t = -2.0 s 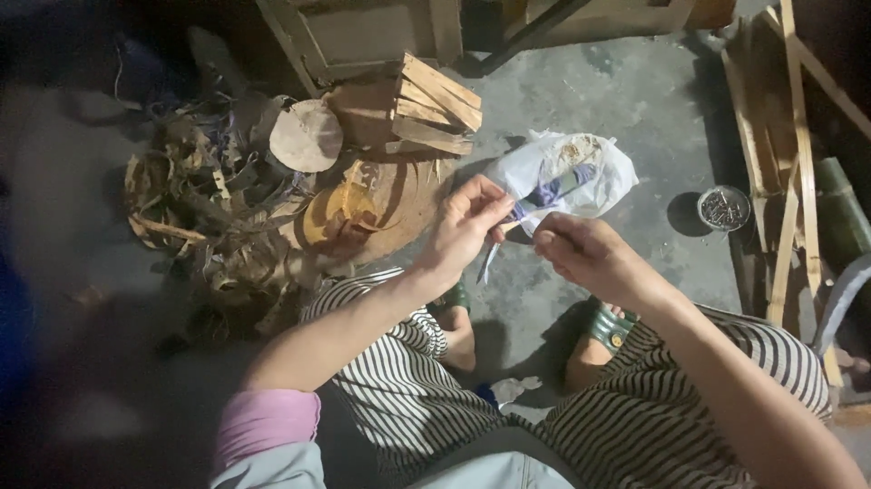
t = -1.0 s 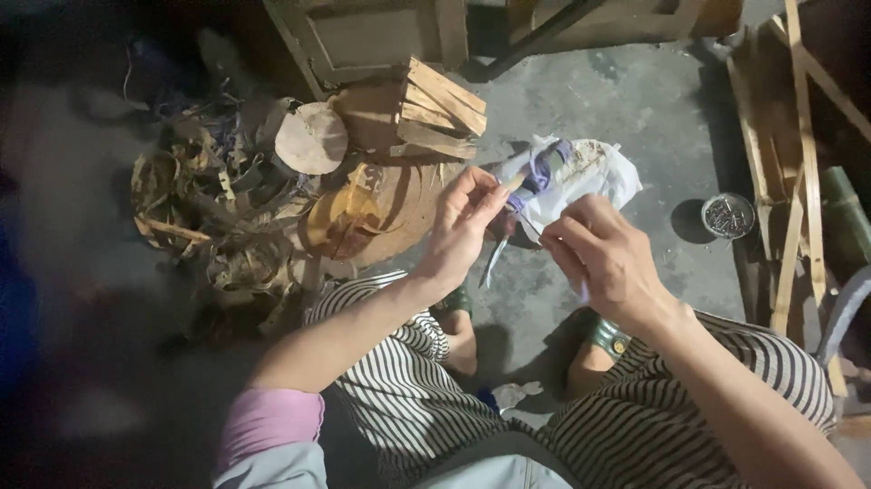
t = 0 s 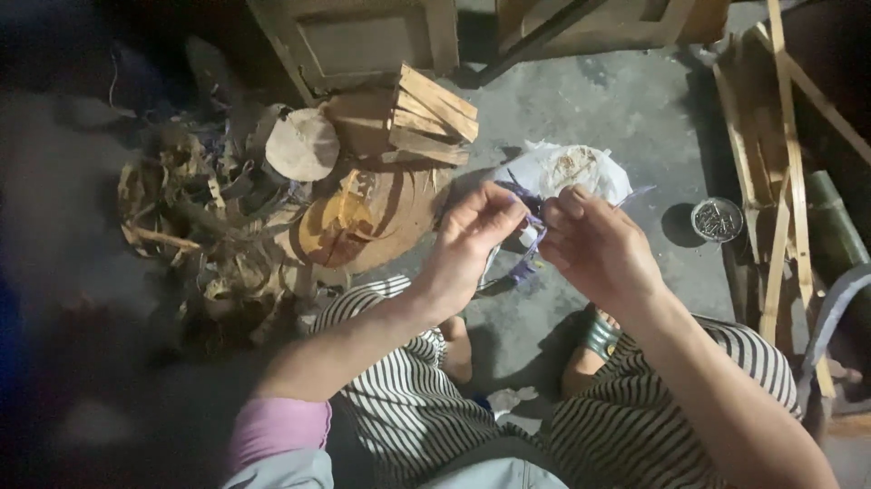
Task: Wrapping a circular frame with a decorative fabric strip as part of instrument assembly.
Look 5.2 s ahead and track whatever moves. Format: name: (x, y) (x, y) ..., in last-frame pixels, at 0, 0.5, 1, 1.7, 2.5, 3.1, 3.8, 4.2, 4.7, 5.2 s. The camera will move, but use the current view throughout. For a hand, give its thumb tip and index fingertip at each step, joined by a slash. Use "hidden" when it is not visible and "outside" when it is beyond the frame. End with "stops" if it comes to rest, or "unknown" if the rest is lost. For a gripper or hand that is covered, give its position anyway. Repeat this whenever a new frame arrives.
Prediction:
bamboo hoop wrapped with purple fabric strip: (525, 234) (518, 229) (528, 274) (521, 254) (514, 256) (523, 239) (519, 238) (519, 248) (518, 217) (515, 248)
left hand: (521, 212)/(520, 216) (526, 214)/(522, 218) (539, 238)/(548, 243) (528, 226)/(523, 213) (505, 238)/(517, 229) (510, 226)/(523, 221) (519, 227)/(523, 223) (503, 220)/(504, 221) (499, 227)/(498, 227) (524, 227)/(503, 257)
right hand: (586, 192)/(589, 215) (585, 199)/(595, 217) (574, 235)/(553, 241) (542, 245)/(538, 227) (530, 250)/(531, 230) (542, 234)/(542, 225) (539, 232)/(536, 229) (560, 222)/(559, 227) (571, 210)/(573, 218) (569, 206)/(569, 212)

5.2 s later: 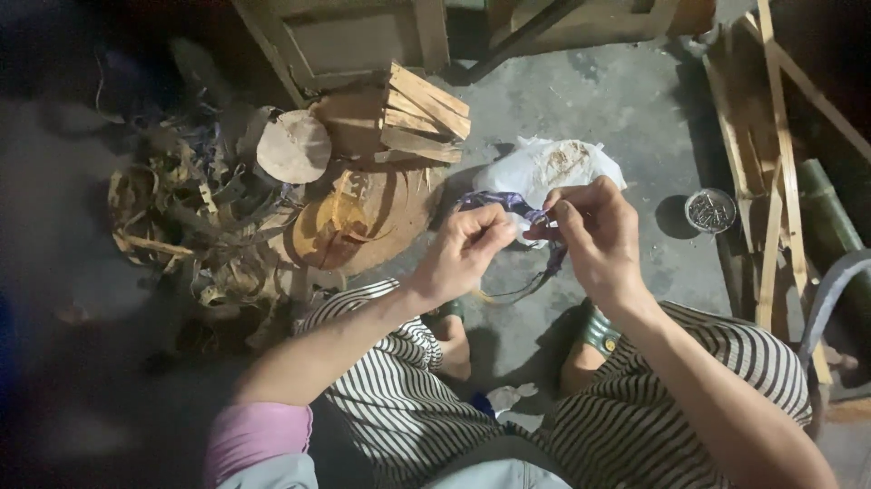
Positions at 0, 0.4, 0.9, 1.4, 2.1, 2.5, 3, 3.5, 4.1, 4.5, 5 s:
bamboo hoop wrapped with purple fabric strip: (509, 244) (522, 231) (497, 159) (493, 140) (514, 146) (503, 132) (548, 102) (544, 96) (585, 139) (585, 129) (636, 10)
left hand: (518, 224)/(498, 254) (505, 213)/(518, 254) (507, 194)/(503, 196) (506, 205)/(504, 184) (492, 181)/(508, 184) (463, 157)/(479, 161) (434, 134)/(456, 189) (422, 128)/(444, 193) (447, 129)/(452, 171) (440, 93)/(441, 153) (413, 82)/(451, 64)
right hand: (562, 201)/(562, 208) (572, 200)/(572, 203) (567, 209)/(554, 195) (536, 218)/(541, 206) (535, 231)/(540, 213) (521, 248)/(511, 211) (498, 230)/(507, 227) (497, 235)/(496, 221) (736, 119)/(657, 165) (738, 136)/(697, 184) (787, 33)/(737, 95)

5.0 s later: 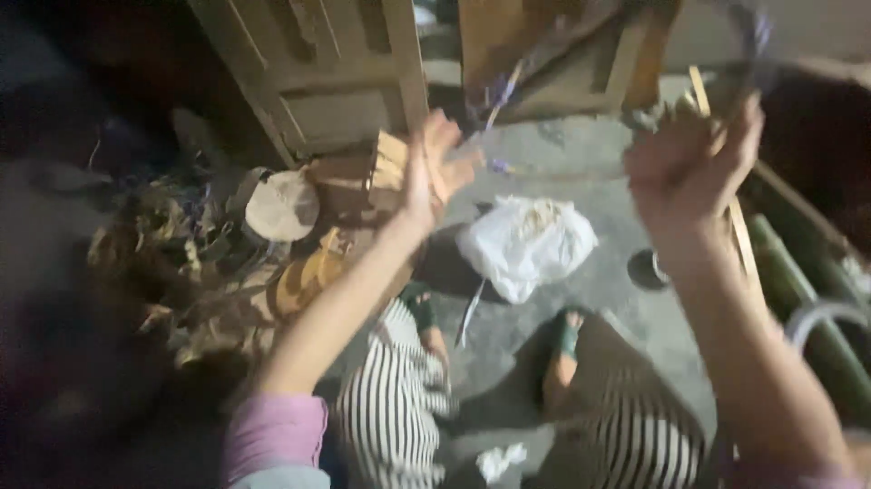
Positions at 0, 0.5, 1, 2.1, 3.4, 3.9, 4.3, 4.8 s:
bamboo hoop wrapped with purple fabric strip: (619, 82) (539, 143) (502, 198) (491, 220) stops
left hand: (420, 133)/(452, 118) (443, 157)/(467, 170) (469, 169)/(476, 199) (458, 203)/(451, 233) (456, 205)/(447, 229) (452, 199)/(448, 230) stops
right hand: (746, 105)/(709, 153) (618, 131)/(580, 147) (538, 188)/(532, 210) (519, 213)/(526, 222) (514, 216)/(527, 225) stops

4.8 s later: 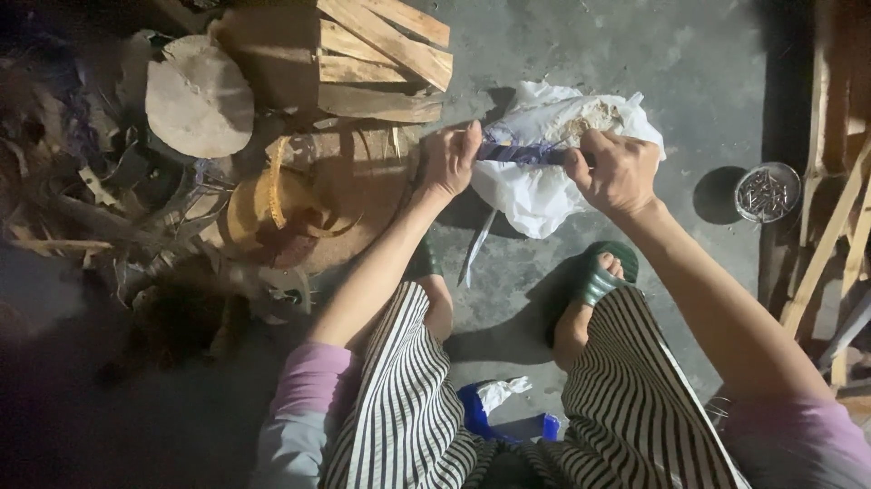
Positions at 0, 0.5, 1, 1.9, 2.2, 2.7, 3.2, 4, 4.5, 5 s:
bamboo hoop wrapped with purple fabric strip: (528, 152) (519, 130) (535, 122) (529, 220) (527, 219) (521, 161) (497, 143) (539, 215) (540, 219) (532, 216)
left hand: (474, 119)/(471, 161) (468, 102)/(468, 142) (462, 36)/(457, 109) (468, 144)/(450, 198) (466, 142)/(451, 199) (430, 92)/(427, 156) (397, 89)/(408, 152) (481, 146)/(462, 192) (500, 128)/(468, 183) (500, 123)/(466, 175)
right hand: (568, 148)/(590, 157) (569, 114)/(585, 132) (641, 63)/(590, 111) (621, 185)/(620, 219) (614, 183)/(611, 219) (635, 170)/(591, 173) (601, 198)/(586, 199) (692, 127)/(614, 140) (651, 109)/(596, 193) (601, 139)/(607, 186)

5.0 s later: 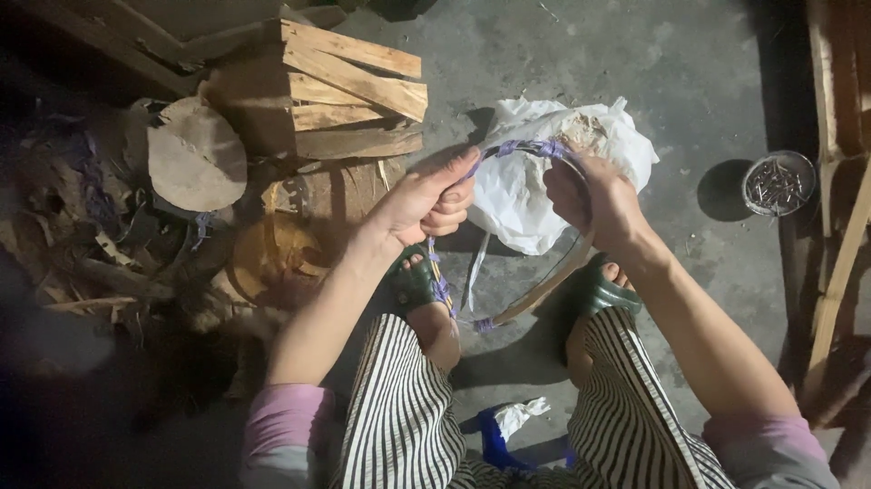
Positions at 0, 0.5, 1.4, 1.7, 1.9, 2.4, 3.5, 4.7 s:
bamboo hoop wrapped with purple fabric strip: (512, 231) (515, 221) (601, 146) (583, 154) (571, 157) (562, 156) (550, 146) (534, 150)
left hand: (468, 144)/(441, 198) (473, 137)/(447, 192) (557, 265)/(544, 214) (559, 246)/(550, 219) (565, 248)/(549, 227) (576, 243)/(557, 230) (554, 229)/(566, 220) (540, 227)/(549, 216)
right hand: (574, 148)/(586, 194) (593, 130)/(593, 183) (737, 134)/(716, 175) (712, 145)/(687, 174) (695, 143)/(674, 176) (688, 140)/(668, 196) (676, 151)/(642, 174) (630, 207)/(644, 176)

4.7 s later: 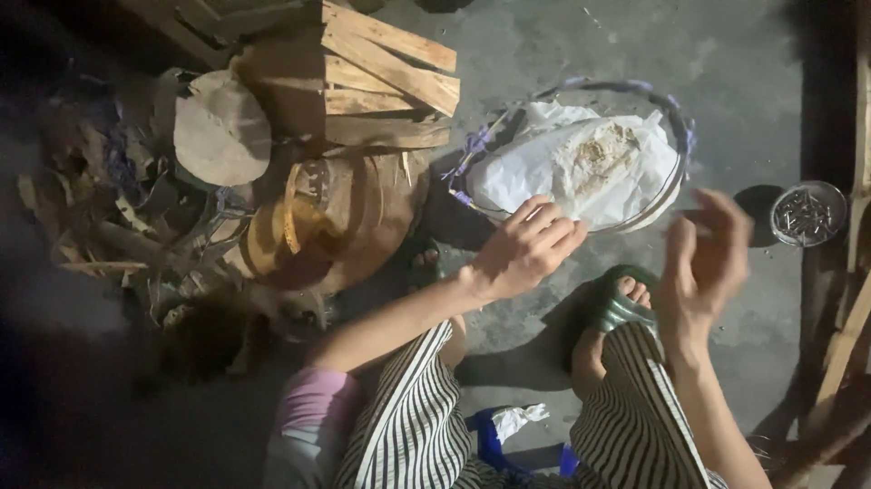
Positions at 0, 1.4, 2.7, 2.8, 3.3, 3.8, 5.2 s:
bamboo hoop wrapped with purple fabric strip: (572, 158) (581, 179) (578, 182) (582, 181) (576, 185) (569, 177) (521, 178)
left hand: (569, 236)/(580, 226) (566, 252)/(569, 239) (494, 203)/(512, 208) (493, 202)/(510, 207) (477, 196)/(504, 208) (538, 253)/(550, 248) (467, 226)/(472, 235)
right hand: (667, 225)/(684, 194) (581, 264)/(569, 251) (572, 261)/(566, 253) (586, 256)/(567, 260) (565, 261)/(567, 259) (562, 260)/(555, 256) (539, 269)/(546, 269)

